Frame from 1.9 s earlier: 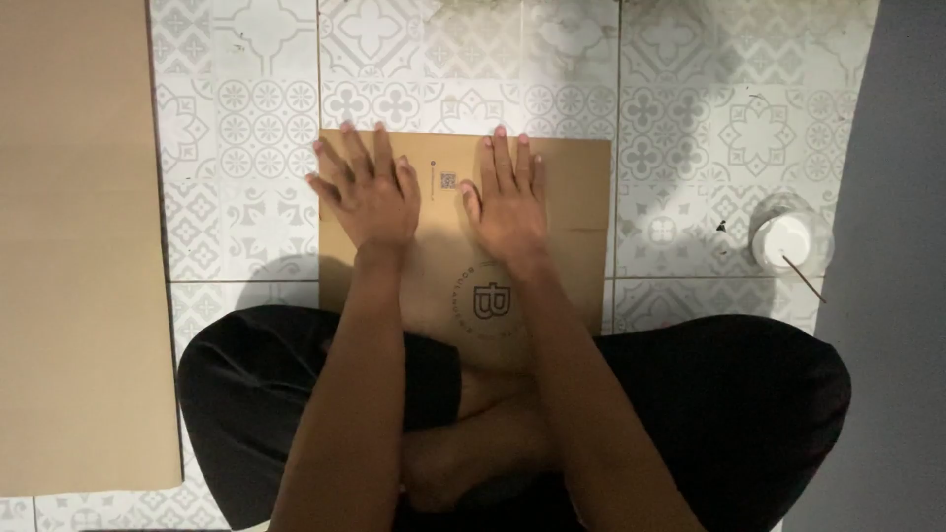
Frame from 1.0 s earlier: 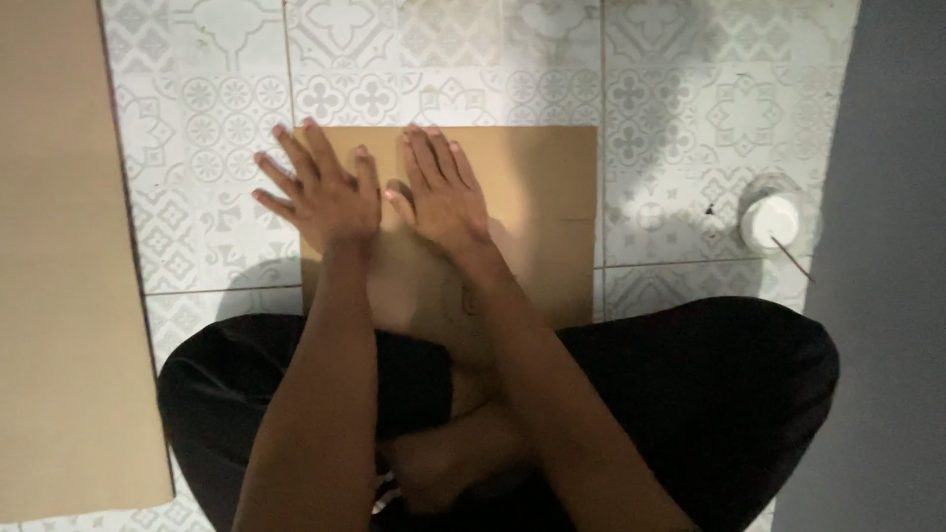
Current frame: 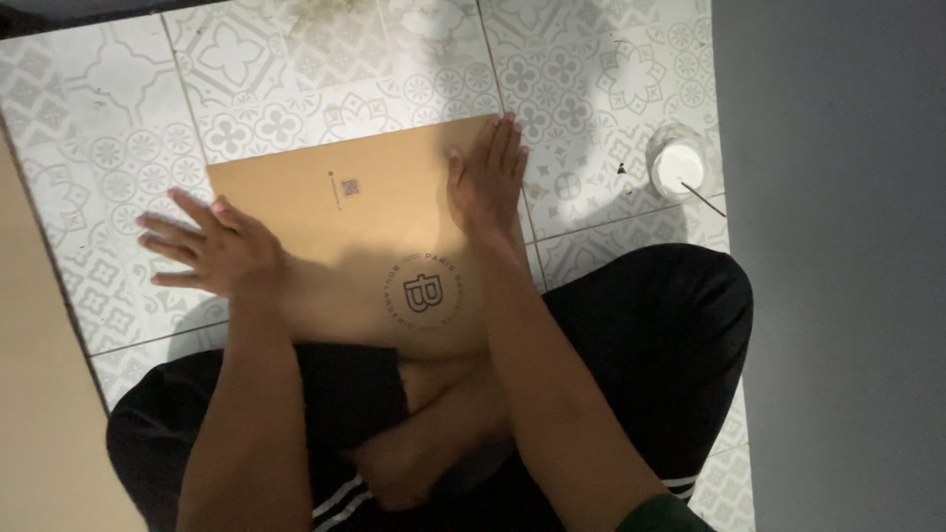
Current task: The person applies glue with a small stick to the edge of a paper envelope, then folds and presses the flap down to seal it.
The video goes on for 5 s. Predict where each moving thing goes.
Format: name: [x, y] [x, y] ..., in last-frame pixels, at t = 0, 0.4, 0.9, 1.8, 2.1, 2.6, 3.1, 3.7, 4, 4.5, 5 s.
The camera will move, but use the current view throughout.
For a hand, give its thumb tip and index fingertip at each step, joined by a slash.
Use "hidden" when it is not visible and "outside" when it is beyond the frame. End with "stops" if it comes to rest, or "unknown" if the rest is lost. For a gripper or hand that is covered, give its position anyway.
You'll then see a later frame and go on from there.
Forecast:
brown paper envelope with logo: [381, 260] [381, 260] [381, 260] [381, 260] [381, 260] [381, 260] [385, 255] [370, 217] [370, 180] [383, 166] [385, 158]
left hand: [215, 204]/[170, 195] [335, 177]/[288, 159] [436, 213]/[434, 169] [427, 205]/[442, 175] [428, 206]/[442, 180] [354, 188]/[319, 145] [309, 197]/[254, 157] [262, 220]/[199, 213] [270, 260]/[209, 260] [300, 295]/[279, 297] [372, 282]/[343, 263]
right hand: [454, 152]/[497, 120] [514, 137]/[522, 139] [545, 180]/[542, 187] [545, 196]/[513, 195] [536, 192]/[514, 195] [429, 270]/[423, 228] [421, 277]/[428, 220] [407, 285]/[410, 215] [444, 211]/[429, 171] [414, 235]/[419, 173] [397, 288]/[377, 276]

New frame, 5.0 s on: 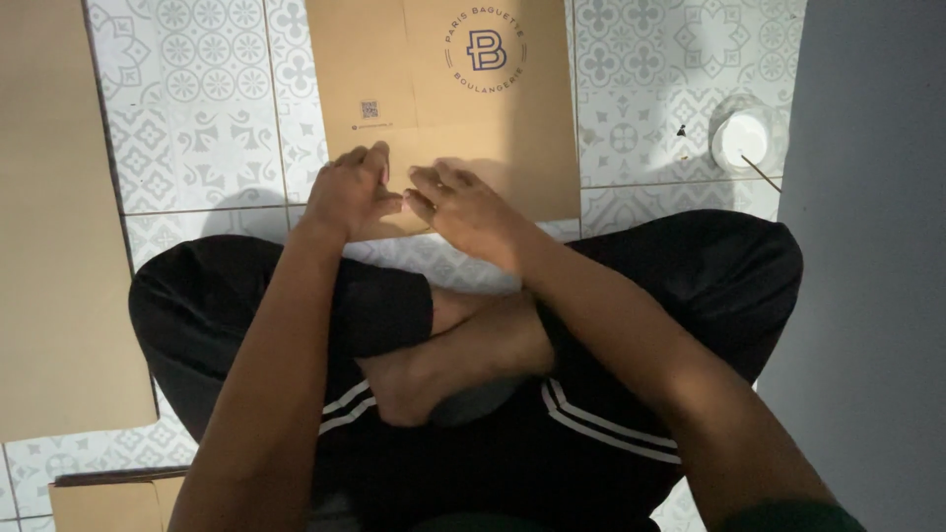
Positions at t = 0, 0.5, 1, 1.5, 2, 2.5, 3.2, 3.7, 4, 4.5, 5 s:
brown paper envelope with logo: [443, 71] [443, 71] [443, 71] [443, 71] [448, 72] [444, 71] [439, 76] [425, 80] [415, 87] [407, 85] [407, 85]
left hand: [406, 204]/[381, 178] [408, 205]/[383, 181] [422, 225]/[385, 153] [436, 179]/[401, 161] [430, 176]/[405, 152] [303, 159]/[285, 131] [223, 175]/[187, 126] [336, 170]/[332, 129] [389, 191]/[364, 132] [386, 192]/[358, 128] [405, 190]/[400, 129]
right hand: [431, 210]/[414, 194] [443, 238]/[436, 230] [468, 216]/[460, 213] [464, 201]/[447, 186] [480, 197]/[457, 164] [448, 222]/[436, 167] [439, 230]/[439, 169] [465, 216]/[452, 175] [475, 220]/[450, 186] [737, 118]/[757, 53] [759, 214]/[779, 192]

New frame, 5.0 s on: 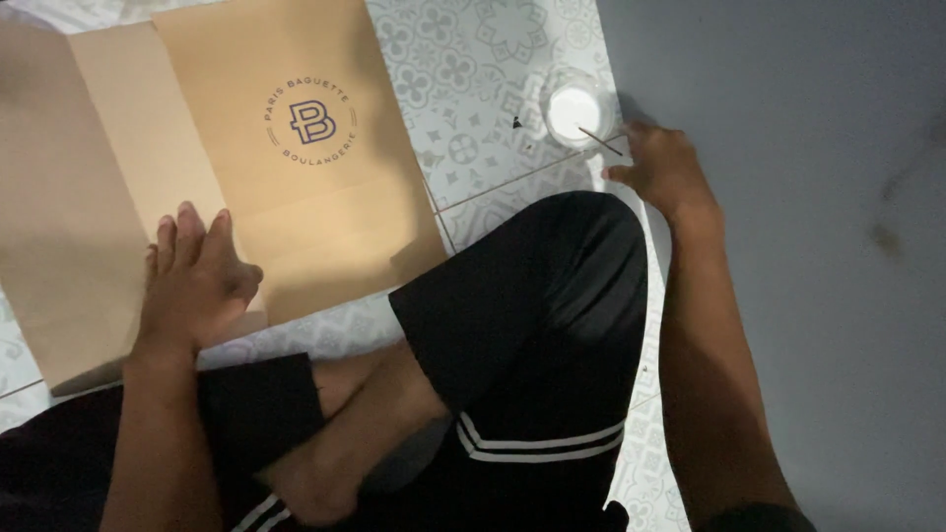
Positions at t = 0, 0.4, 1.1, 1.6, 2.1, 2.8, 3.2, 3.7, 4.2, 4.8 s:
thin glue applicator stick: [599, 140] [616, 120] [598, 129] [600, 133] [609, 124] [601, 128] [609, 123] [626, 120] [637, 93] [219, 128]
left hand: [251, 278]/[224, 217] [254, 284]/[225, 217] [253, 283]/[225, 217] [253, 285]/[224, 217] [252, 284]/[224, 217] [251, 283]/[222, 216] [251, 282]/[224, 218] [249, 287]/[224, 218] [234, 278]/[211, 217] [224, 275]/[211, 217]
right hand: [606, 177]/[617, 151] [639, 121]/[630, 124] [617, 120]/[607, 145] [615, 131]/[612, 133] [636, 136]/[621, 145] [624, 124]/[612, 142] [634, 126]/[621, 137] [650, 120]/[635, 135] [663, 112]/[657, 112] [246, 116]/[243, 126]

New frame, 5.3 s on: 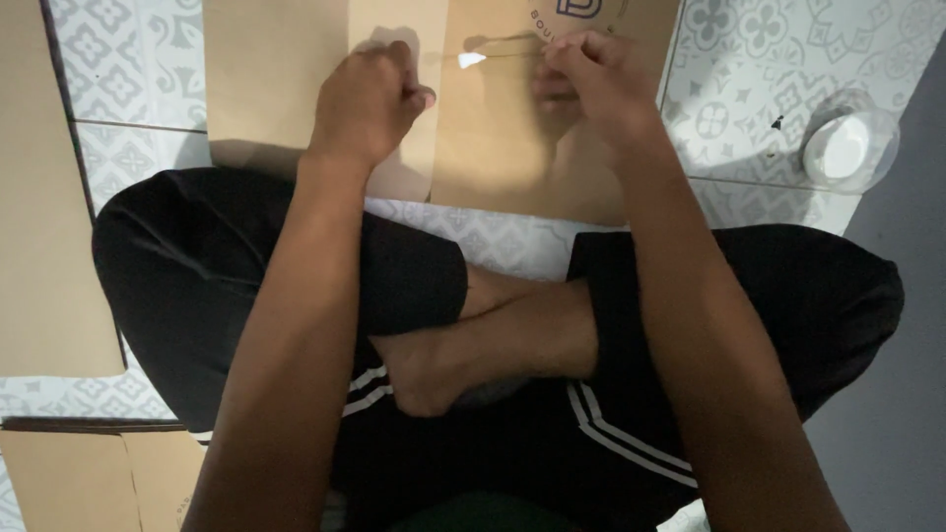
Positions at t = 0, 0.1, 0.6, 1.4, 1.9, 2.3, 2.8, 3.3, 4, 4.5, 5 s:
thin glue applicator stick: [510, 56] [506, 58] [501, 66] [494, 75] [494, 85] [494, 75] [495, 73] [493, 86] [488, 118] [490, 126] [488, 128]
right hand: [553, 46]/[544, 56] [547, 50]/[539, 65] [536, 60]/[530, 74] [532, 72]/[522, 82] [530, 76]/[522, 90] [532, 70]/[523, 84] [530, 70]/[524, 88] [530, 82]/[518, 90] [522, 107]/[515, 114] [520, 114]/[512, 117] [520, 118]/[512, 126]

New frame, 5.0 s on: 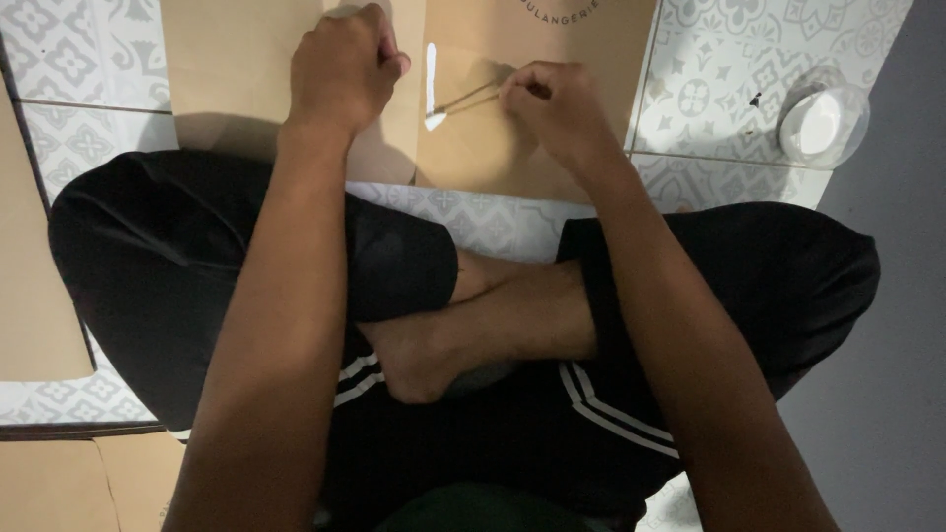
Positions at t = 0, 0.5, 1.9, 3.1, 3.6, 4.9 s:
thin glue applicator stick: [473, 103] [471, 111] [467, 133] [467, 135] [467, 139] [476, 113]
left hand: [405, 60]/[386, 64] [405, 58]/[386, 60] [404, 56]/[390, 67] [386, 96]/[367, 99] [387, 96]/[365, 99] [388, 97]/[360, 88]
right hand: [506, 93]/[498, 101] [506, 99]/[498, 113] [497, 119]/[490, 124] [497, 122]/[492, 132] [499, 126]/[491, 131] [516, 103]/[507, 111]

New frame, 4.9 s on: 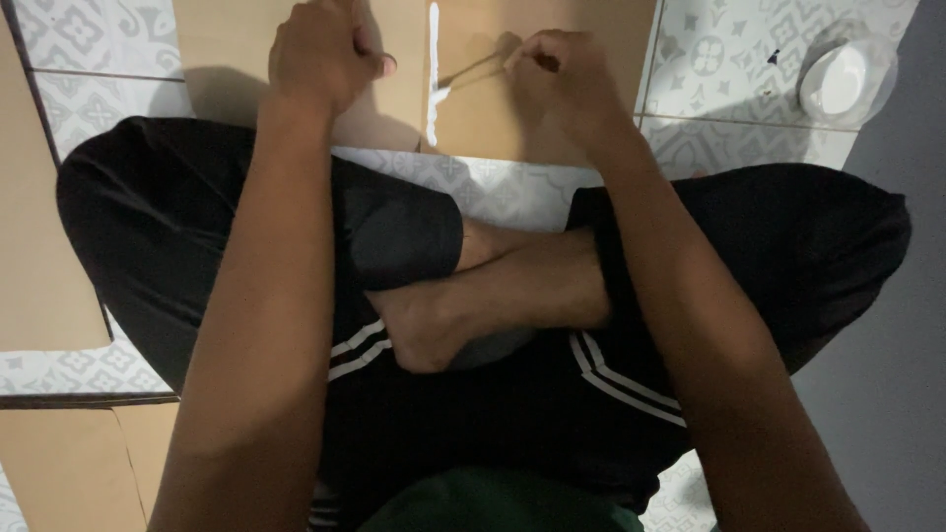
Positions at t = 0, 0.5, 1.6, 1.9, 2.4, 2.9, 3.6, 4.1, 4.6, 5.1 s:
thin glue applicator stick: [479, 75] outside outside outside outside outside outside outside outside outside
left hand: [391, 64]/[362, 54] [393, 69]/[355, 34] [390, 63]/[355, 30] [390, 62]/[356, 31] [391, 64]/[361, 51] [391, 63]/[360, 46] [390, 62]/[361, 46] [390, 61]/[356, 35] [392, 63]/[357, 30] [391, 64]/[358, 39]
right hand: [520, 63]/[510, 73] outside outside outside outside outside outside outside outside outside

